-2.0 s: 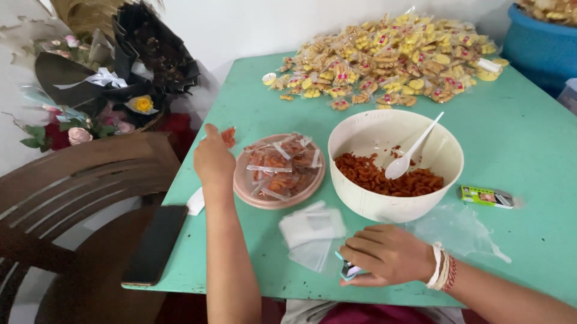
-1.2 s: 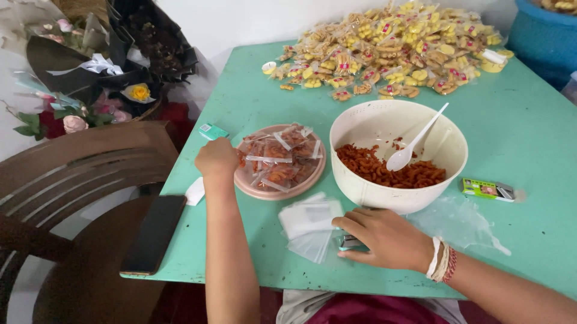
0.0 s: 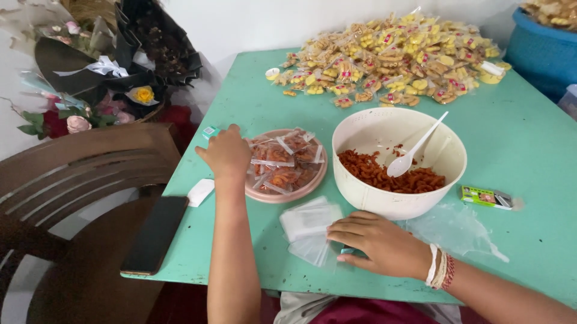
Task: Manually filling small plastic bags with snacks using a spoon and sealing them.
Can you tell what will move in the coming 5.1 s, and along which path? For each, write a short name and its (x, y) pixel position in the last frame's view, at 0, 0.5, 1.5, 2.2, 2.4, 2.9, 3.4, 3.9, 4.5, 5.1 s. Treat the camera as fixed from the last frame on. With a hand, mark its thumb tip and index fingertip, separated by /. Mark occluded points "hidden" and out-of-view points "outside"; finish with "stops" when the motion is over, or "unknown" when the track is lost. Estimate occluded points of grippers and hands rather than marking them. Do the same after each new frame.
small clear plastic bag: hidden hidden (378, 149) (374, 149) (370, 147) (373, 157) (380, 161) (380, 161) (380, 161) (367, 153)
white plastic spoon: (414, 148) (414, 148) (414, 148) (414, 148) (414, 148) (414, 148) (439, 132) (423, 138) (437, 122) (397, 123)
left hand: (240, 142)/(237, 140) (273, 123)/(275, 112) (374, 162)/(357, 131) (370, 160)/(374, 155) (368, 158)/(375, 154) (378, 164)/(376, 161) (376, 161)/(375, 156) (379, 164)/(376, 155) (381, 165)/(377, 156) (367, 156)/(359, 141)
right hand: (337, 260)/(325, 236) (339, 250)/(326, 233) (410, 154)/(406, 129) (395, 161)/(368, 123) (385, 158)/(353, 122) (425, 117)/(422, 100) (425, 111)/(428, 107) (390, 131)/(388, 127) (401, 106)/(394, 115) (397, 107)/(393, 103)

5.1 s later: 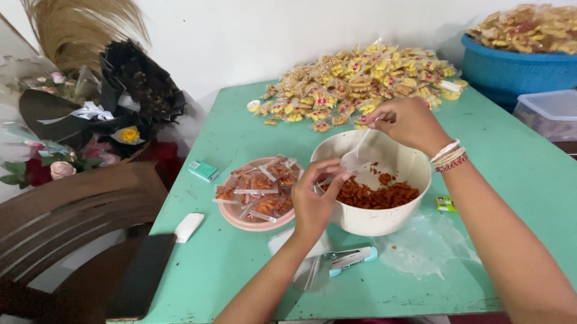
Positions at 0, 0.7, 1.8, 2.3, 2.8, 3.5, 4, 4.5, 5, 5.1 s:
white plastic spoon: (360, 144) (363, 153) (362, 146) (363, 154) (364, 150) (364, 153) (367, 151) (372, 151) stops
right hand: (371, 127)/(368, 124) (377, 138)/(368, 136) (381, 125)/(376, 121) (374, 139)/(369, 135) (383, 130)/(378, 126) (373, 141)/(369, 139) (380, 135)/(377, 131) (383, 136)/(381, 132) (384, 133)/(379, 129) (387, 131)/(381, 127)

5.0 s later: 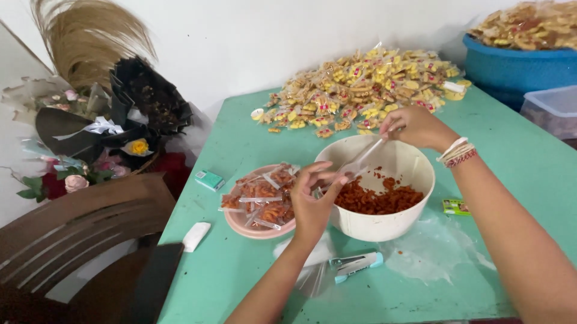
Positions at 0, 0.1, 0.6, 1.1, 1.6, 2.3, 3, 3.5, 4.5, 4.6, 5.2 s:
small clear plastic bag: (343, 176) (342, 177) (340, 178) (339, 175) (337, 171) (330, 167) (335, 167) (337, 171) (333, 164) stops
white plastic spoon: (366, 154) (367, 154) (368, 154) (375, 144) (389, 123) (389, 115) (381, 118) (375, 128) (405, 76) (413, 101) (363, 144)
left hand: (347, 179)/(333, 165) (347, 179)/(333, 165) (347, 180)/(332, 164) (345, 178)/(332, 163) (336, 172)/(324, 157) (327, 171)/(323, 160) (332, 170)/(325, 159) (336, 173)/(329, 159) (330, 170)/(324, 157) stops
right hand: (383, 137)/(378, 134) (386, 135)/(380, 131) (387, 129)/(386, 130) (400, 117)/(402, 117) (421, 95)/(436, 90) (424, 85)/(443, 81) (422, 89)/(437, 82) (409, 100)/(424, 93) (473, 45)/(494, 44) (483, 66)/(477, 70) (385, 123)/(381, 127)

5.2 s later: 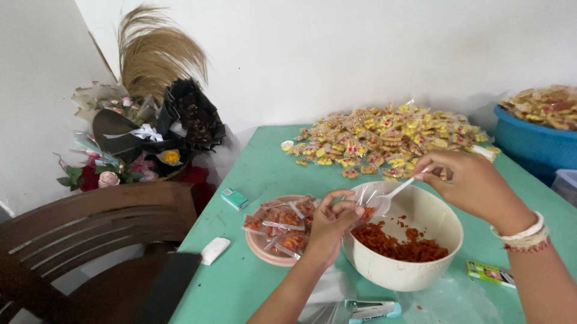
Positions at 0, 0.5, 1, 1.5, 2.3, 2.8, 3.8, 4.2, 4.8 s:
white plastic spoon: (396, 191) (383, 200) (380, 200) (380, 207) (383, 209) (382, 210) (399, 173) (416, 160) (412, 169)
right hand: (419, 175)/(415, 179) (399, 184)/(395, 185) (393, 195)/(389, 194) (400, 192)/(396, 189) (406, 192)/(399, 188) (403, 194)/(399, 189) (430, 156)/(431, 157) (455, 144)/(457, 145) (451, 150)/(453, 150)

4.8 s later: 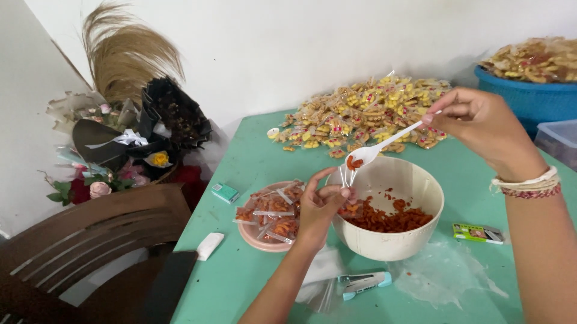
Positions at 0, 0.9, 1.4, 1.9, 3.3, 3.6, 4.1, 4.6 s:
white plastic spoon: (388, 142) (396, 127) (390, 173) (382, 174) (382, 177) (385, 185) stops
right hand: (423, 118)/(425, 118) (435, 106)/(445, 106) (410, 150)/(408, 154) (398, 158)/(395, 157) (404, 151)/(399, 155) (400, 162)/(398, 164) (409, 164)/(404, 162) (401, 162)/(400, 165)

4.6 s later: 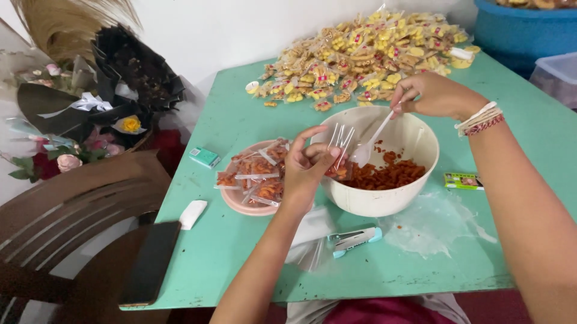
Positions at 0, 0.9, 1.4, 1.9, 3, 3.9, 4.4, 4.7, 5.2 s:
white plastic spoon: (375, 136) (369, 128) (371, 140) (366, 140) (367, 126) (388, 89) (387, 89) (384, 88) (393, 72)
right hand: (393, 109)/(391, 112) (394, 99)/(389, 102) (386, 115)/(385, 121) (381, 118)/(381, 123) (389, 103)/(387, 103) (435, 58)/(436, 54) (435, 53)/(438, 51) (434, 54)/(436, 52) (438, 41)/(446, 36)

